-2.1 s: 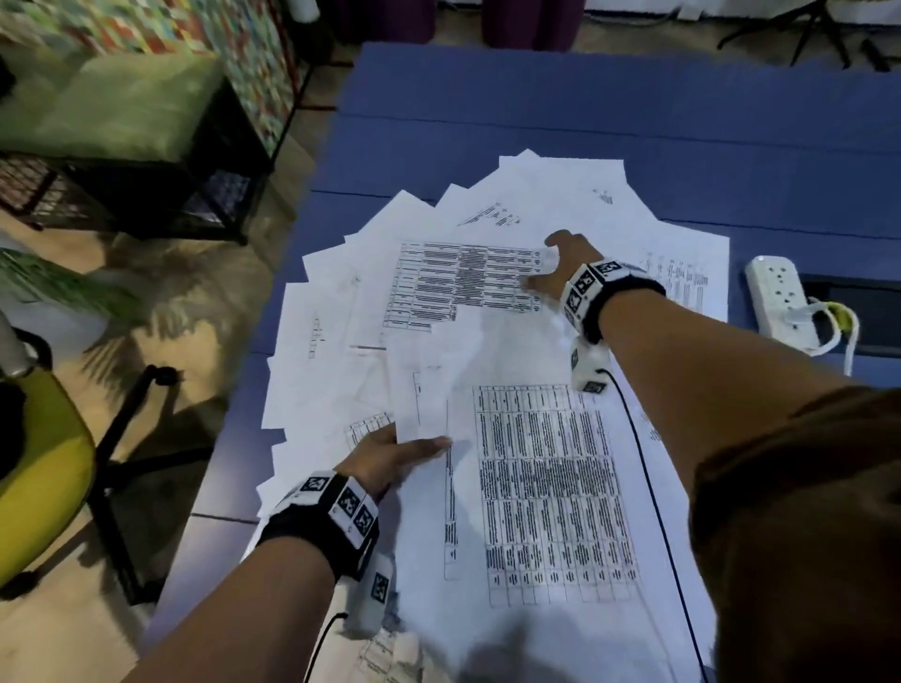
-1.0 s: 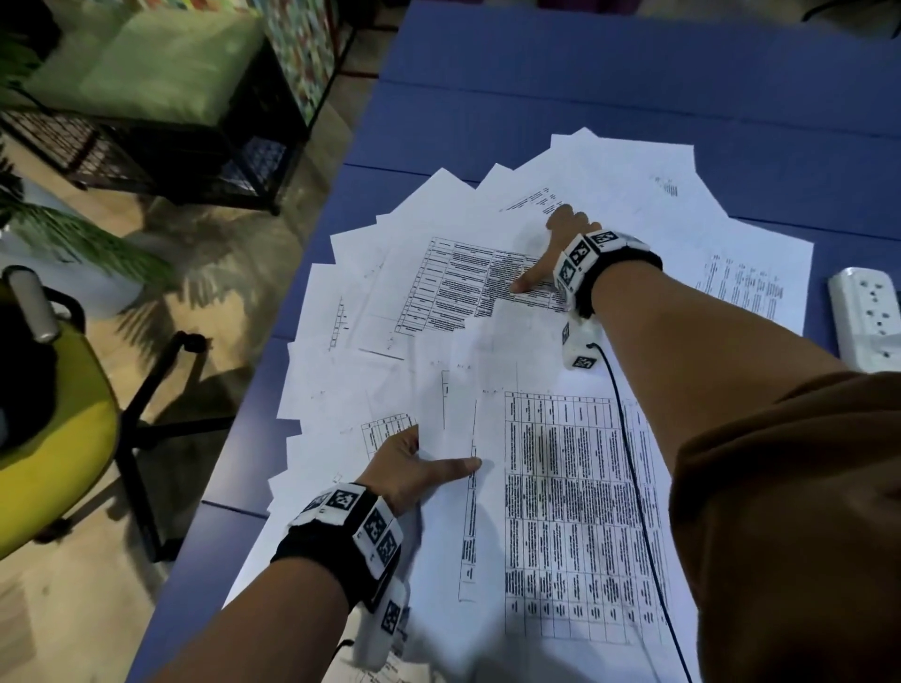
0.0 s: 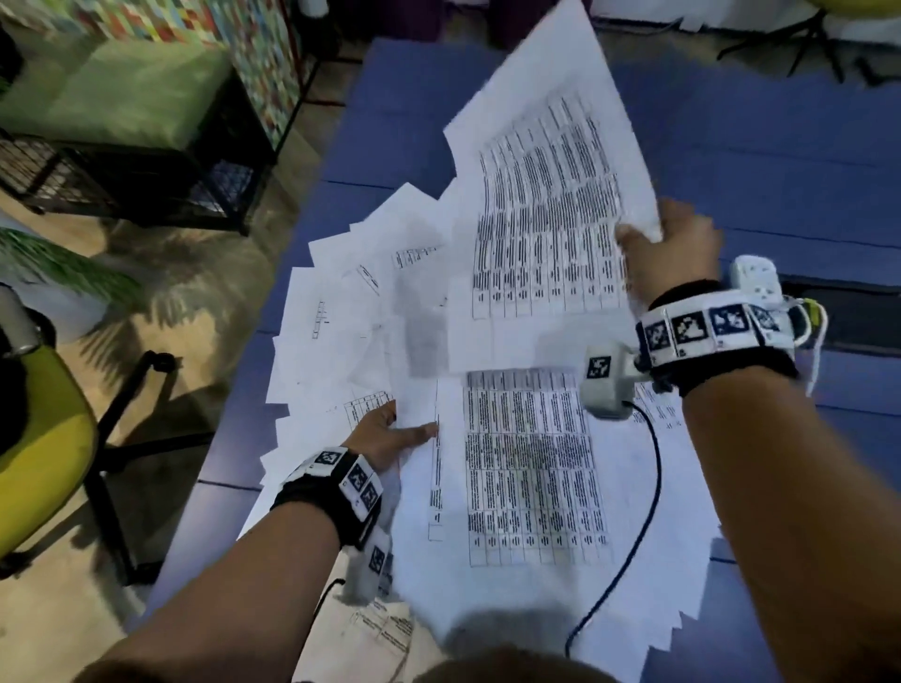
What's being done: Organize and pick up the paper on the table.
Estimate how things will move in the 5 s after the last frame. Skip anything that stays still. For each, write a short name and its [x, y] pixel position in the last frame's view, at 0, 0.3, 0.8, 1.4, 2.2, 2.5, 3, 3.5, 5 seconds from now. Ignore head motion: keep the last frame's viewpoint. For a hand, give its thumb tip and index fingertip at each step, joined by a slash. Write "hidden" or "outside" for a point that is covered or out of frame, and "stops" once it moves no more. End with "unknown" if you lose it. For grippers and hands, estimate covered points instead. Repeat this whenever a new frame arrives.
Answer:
stack of printed white papers: [521, 472] [497, 488] [493, 492] [483, 506] [444, 489] [408, 482] [409, 497] [444, 494] [413, 457]
few white sheets with printed table: [542, 211] [526, 428] hidden hidden hidden hidden hidden hidden hidden
few white sheets with printed table: hidden hidden hidden hidden [581, 475] [573, 516] [556, 503] [625, 292] hidden
left hand: [440, 428]/[425, 411] [416, 418]/[392, 394] [446, 434]/[430, 417] [433, 451]/[403, 420] [382, 446]/[356, 422] [343, 443]/[321, 417] [335, 453]/[324, 443] [372, 439]/[342, 458] [371, 448]/[338, 421]
right hand: [613, 225]/[627, 226] [600, 441]/[622, 425] [564, 464]/[609, 431] [517, 474]/[548, 444] [572, 419]/[594, 397] [570, 503]/[620, 441] [574, 484]/[588, 457] [721, 326]/[768, 293] [598, 403]/[615, 386]

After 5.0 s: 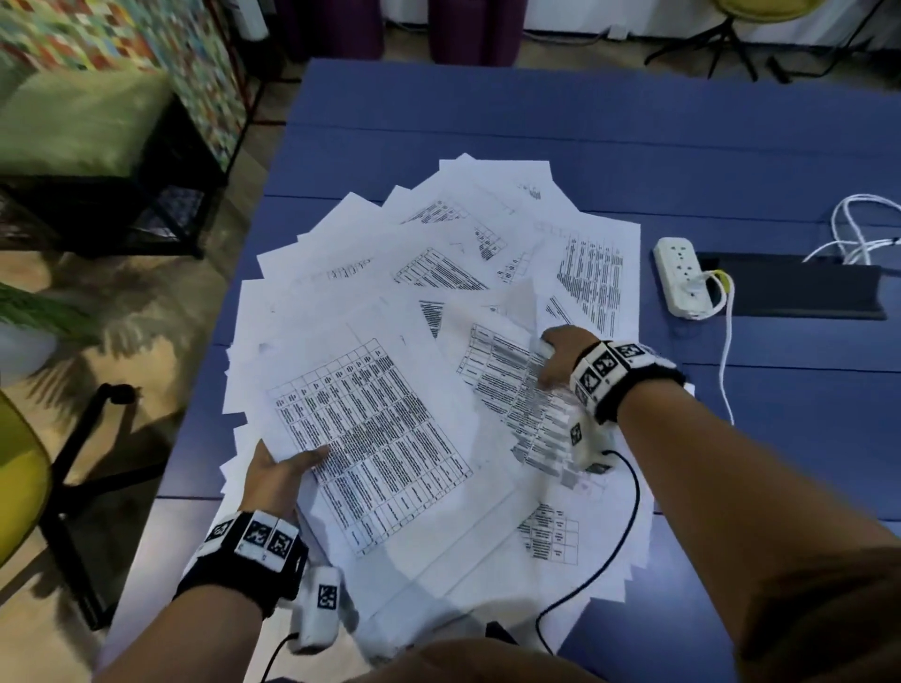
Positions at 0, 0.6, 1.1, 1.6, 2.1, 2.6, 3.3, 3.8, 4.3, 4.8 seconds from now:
stack of printed white papers: [373, 451] [360, 445] [365, 445] [366, 443] [393, 449] [402, 454] [402, 496] [415, 486] [404, 482] [406, 478]
fanned bunch of printed sheets: [514, 387] [475, 340] [467, 345] [483, 338] [503, 208] [516, 221] [467, 434] [493, 429] [483, 460] [498, 413]
left hand: [329, 446]/[297, 424] [312, 439]/[285, 431] [320, 445]/[291, 438] [322, 443]/[280, 425] [348, 444]/[312, 414] [346, 436]/[313, 412] [317, 450]/[293, 411] [294, 422]/[291, 418] [292, 389]/[316, 405] [311, 433]/[293, 420]
right hand: [540, 380]/[553, 363] [484, 302]/[506, 284] [468, 346]/[493, 303] [507, 311]/[517, 295] [573, 178]/[596, 186] [608, 156]/[618, 131] [525, 420]/[540, 415] [567, 397]/[579, 389] [528, 409]/[544, 378] [583, 369]/[567, 367]

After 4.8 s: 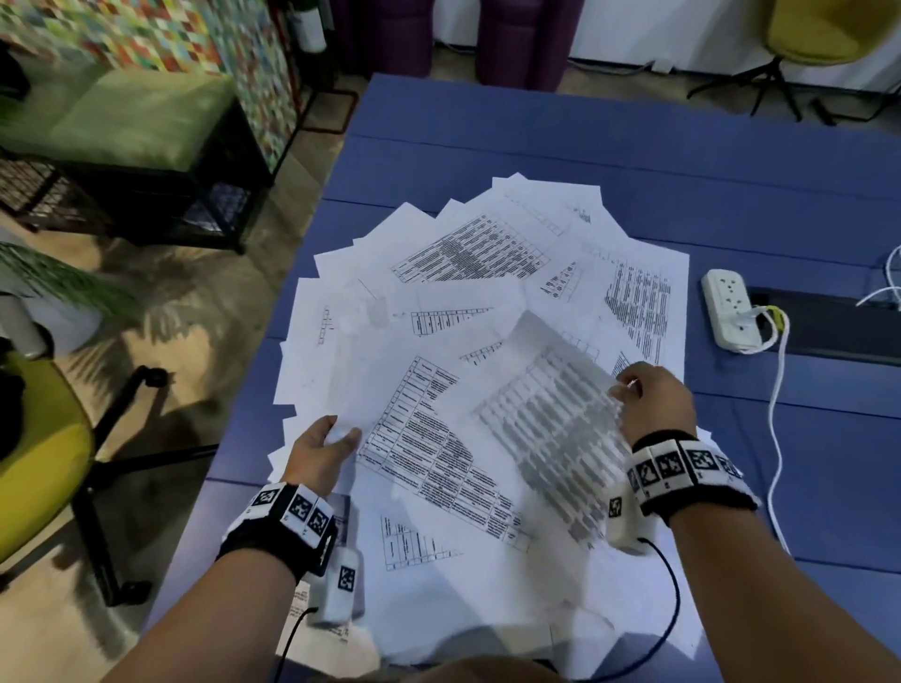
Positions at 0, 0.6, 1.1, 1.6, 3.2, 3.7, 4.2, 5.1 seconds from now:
stack of printed white papers: [443, 486] [457, 478] [460, 480] [459, 479] [461, 496] [473, 452] [467, 449] [478, 444]
left hand: [357, 432]/[338, 417] [358, 425]/[359, 415] [363, 418]/[363, 414] [364, 410]/[365, 410] [355, 423]/[346, 423] [362, 416]/[347, 412] [380, 436]/[375, 427] [367, 422]/[375, 434]
right hand: [633, 394]/[617, 389] [505, 381]/[528, 365] [546, 341]/[540, 339] [497, 341]/[492, 354] [503, 466]/[514, 439] [571, 375]/[614, 385] [557, 398]/[576, 393] [593, 371]/[610, 365]

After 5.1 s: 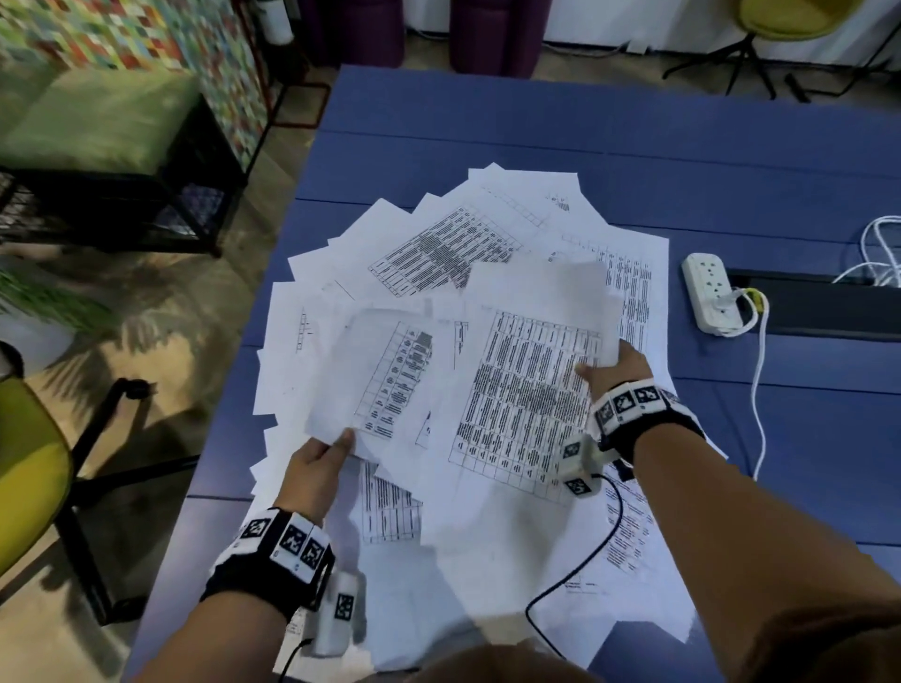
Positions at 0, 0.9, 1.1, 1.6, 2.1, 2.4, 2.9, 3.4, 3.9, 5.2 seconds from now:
stack of printed white papers: [465, 444] [450, 450] [448, 446] [454, 460] [394, 452] [390, 458] [395, 438] [394, 445] [399, 445] [418, 480]
bunch of printed white sheets: hidden hidden hidden [632, 457] [568, 465] [564, 458] [539, 399] [521, 389] [532, 385] [511, 408]
left hand: [350, 428]/[359, 440] [346, 427]/[357, 419] [330, 391]/[352, 395] [374, 443]/[368, 435] [336, 472]/[326, 458] [329, 477]/[322, 463] [340, 464]/[332, 452] [335, 472]/[328, 450] [339, 470]/[329, 445] [356, 425]/[338, 426]
right hand: [577, 363]/[594, 356] [491, 369]/[495, 354] [515, 372]/[532, 354] [540, 413]/[554, 408] [569, 449]/[615, 394] [585, 432]/[619, 431] [598, 380]/[608, 378] [526, 398]/[566, 394] [564, 392]/[578, 383] [559, 439]/[597, 428]

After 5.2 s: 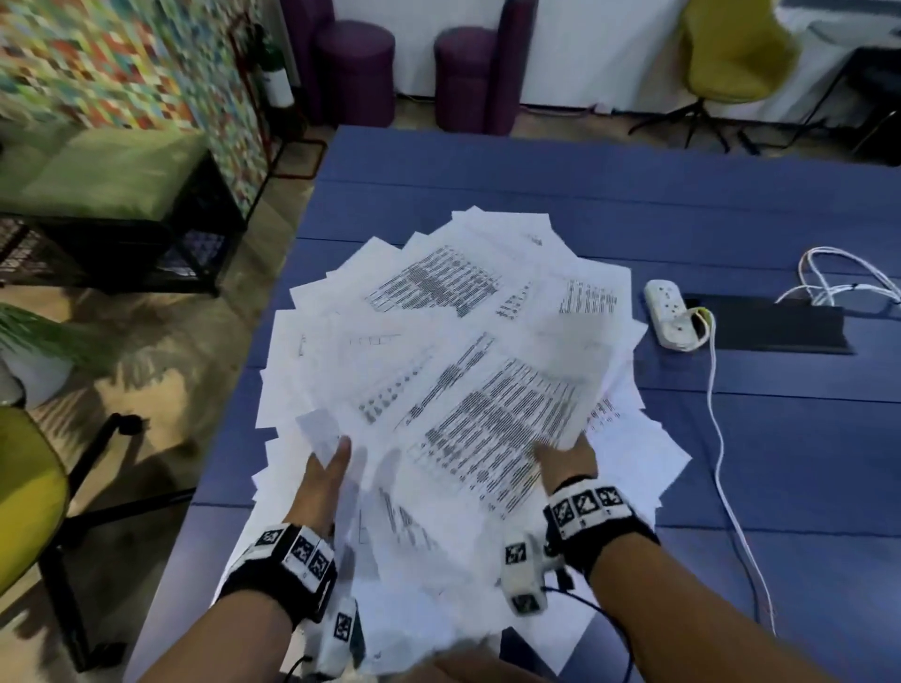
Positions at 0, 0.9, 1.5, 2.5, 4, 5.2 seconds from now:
stack of printed white papers: [408, 486] [414, 495] [415, 493] [414, 529] [447, 493] [400, 468]
bunch of printed white sheets: [493, 415] [462, 445] [446, 440] [454, 311] hidden hidden
left hand: [351, 432]/[334, 438] [337, 458]/[329, 455] [332, 456]/[328, 455] [327, 433]/[345, 459] [389, 443]/[363, 435] [341, 442]/[311, 450]
right hand: [536, 442]/[571, 433] [525, 416]/[563, 382] [505, 402]/[518, 389] [542, 257]/[564, 226] [511, 432]/[520, 423] [576, 396]/[631, 390]

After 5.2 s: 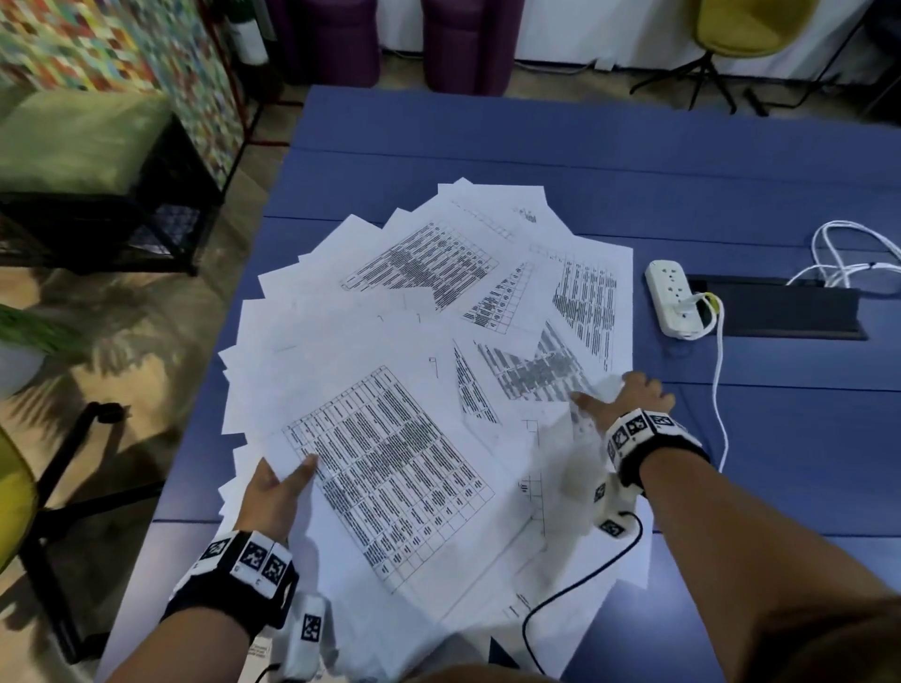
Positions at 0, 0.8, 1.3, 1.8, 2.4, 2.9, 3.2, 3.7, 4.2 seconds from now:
stack of printed white papers: [383, 472] [417, 465] [419, 464] [422, 463] [423, 464] [411, 515] [423, 503] [420, 493] [415, 485]
bunch of white sheets with printed table: [587, 303] [582, 293] [587, 274] [597, 205] [590, 197] [474, 449] [485, 478] [427, 502] [420, 487]
left hand: [315, 449]/[287, 452] [353, 434]/[330, 443] [356, 432]/[336, 451] [359, 426]/[316, 429] [349, 431]/[321, 428] [335, 447]/[319, 451] [342, 455]/[332, 454] [367, 467]/[342, 439] [376, 464]/[333, 464]
right hand: [571, 392]/[630, 383] [544, 333]/[607, 317] [584, 302]/[606, 301] [655, 220]/[652, 221] [652, 228]/[669, 223] [542, 452]/[556, 434] [554, 436]/[565, 427] [536, 436]/[567, 419] [506, 440]/[531, 416]

